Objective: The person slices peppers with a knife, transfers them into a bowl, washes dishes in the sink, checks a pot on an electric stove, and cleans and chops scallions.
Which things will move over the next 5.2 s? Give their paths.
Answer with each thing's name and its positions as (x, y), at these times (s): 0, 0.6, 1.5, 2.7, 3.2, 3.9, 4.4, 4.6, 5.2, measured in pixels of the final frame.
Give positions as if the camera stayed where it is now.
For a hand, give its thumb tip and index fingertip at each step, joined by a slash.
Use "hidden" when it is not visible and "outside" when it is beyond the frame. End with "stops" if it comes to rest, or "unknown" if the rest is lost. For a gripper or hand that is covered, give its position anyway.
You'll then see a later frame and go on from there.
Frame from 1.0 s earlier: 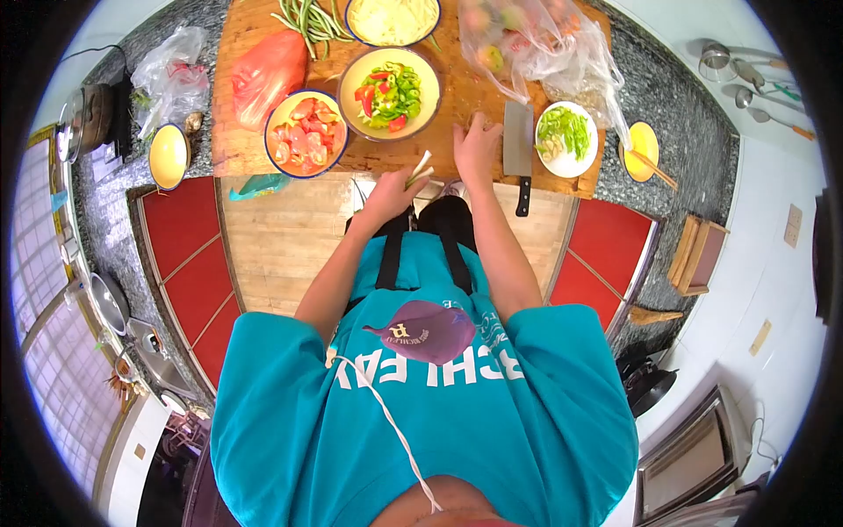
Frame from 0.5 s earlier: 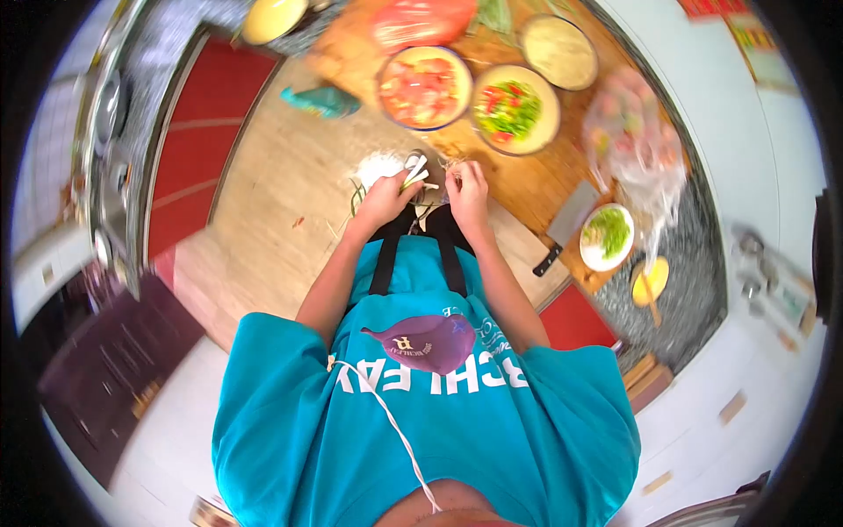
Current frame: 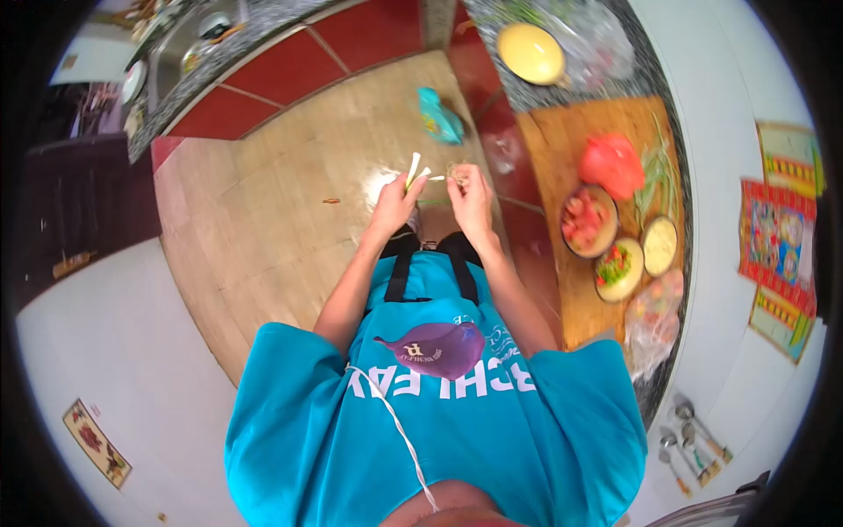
bunch of scallions: (406, 188) (251, 115) (160, 111) (397, 158) (529, 291) (600, 333) (586, 310) (580, 307) (579, 302)
scallion root trimmings: (458, 175) (275, 80) hidden hidden hidden hidden hidden hidden hidden
left hand: (424, 182)/(415, 188) (253, 94)/(259, 104) (160, 95)/(166, 101) (426, 168)/(413, 173) (537, 306)/(535, 304) (610, 343)/(602, 328) (593, 327)/(603, 324) (584, 327)/(599, 330) (586, 329)/(594, 331)
right hand: (452, 180)/(459, 172) (276, 87)/(282, 73) (156, 74)/(156, 61) (415, 203)/(422, 203) (537, 320)/(536, 319) (559, 369)/(573, 371) (578, 379)/(577, 376) (573, 376)/(575, 374) (573, 364)/(576, 363)

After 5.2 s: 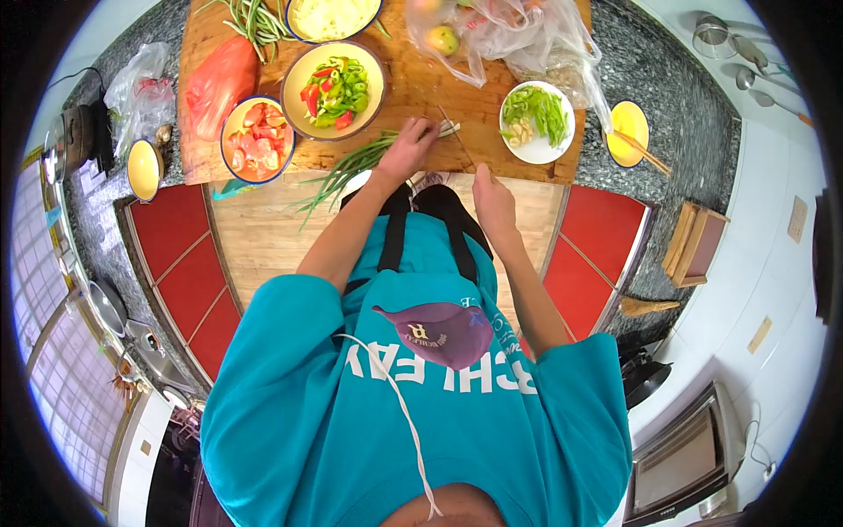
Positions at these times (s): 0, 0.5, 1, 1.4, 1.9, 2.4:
cleaver with black handle: (456, 136) (441, 101) (448, 126) (447, 119) (445, 135) (447, 134)
left hand: (431, 142)/(439, 131) (424, 146)/(436, 131) (429, 139)/(433, 131) (424, 143)/(431, 133) (421, 142)/(427, 133) (403, 146)/(412, 133)
right hand: (476, 180)/(480, 173) (459, 147)/(466, 143) (462, 171)/(467, 168) (458, 162)/(463, 162) (453, 175)/(460, 173) (457, 178)/(461, 174)

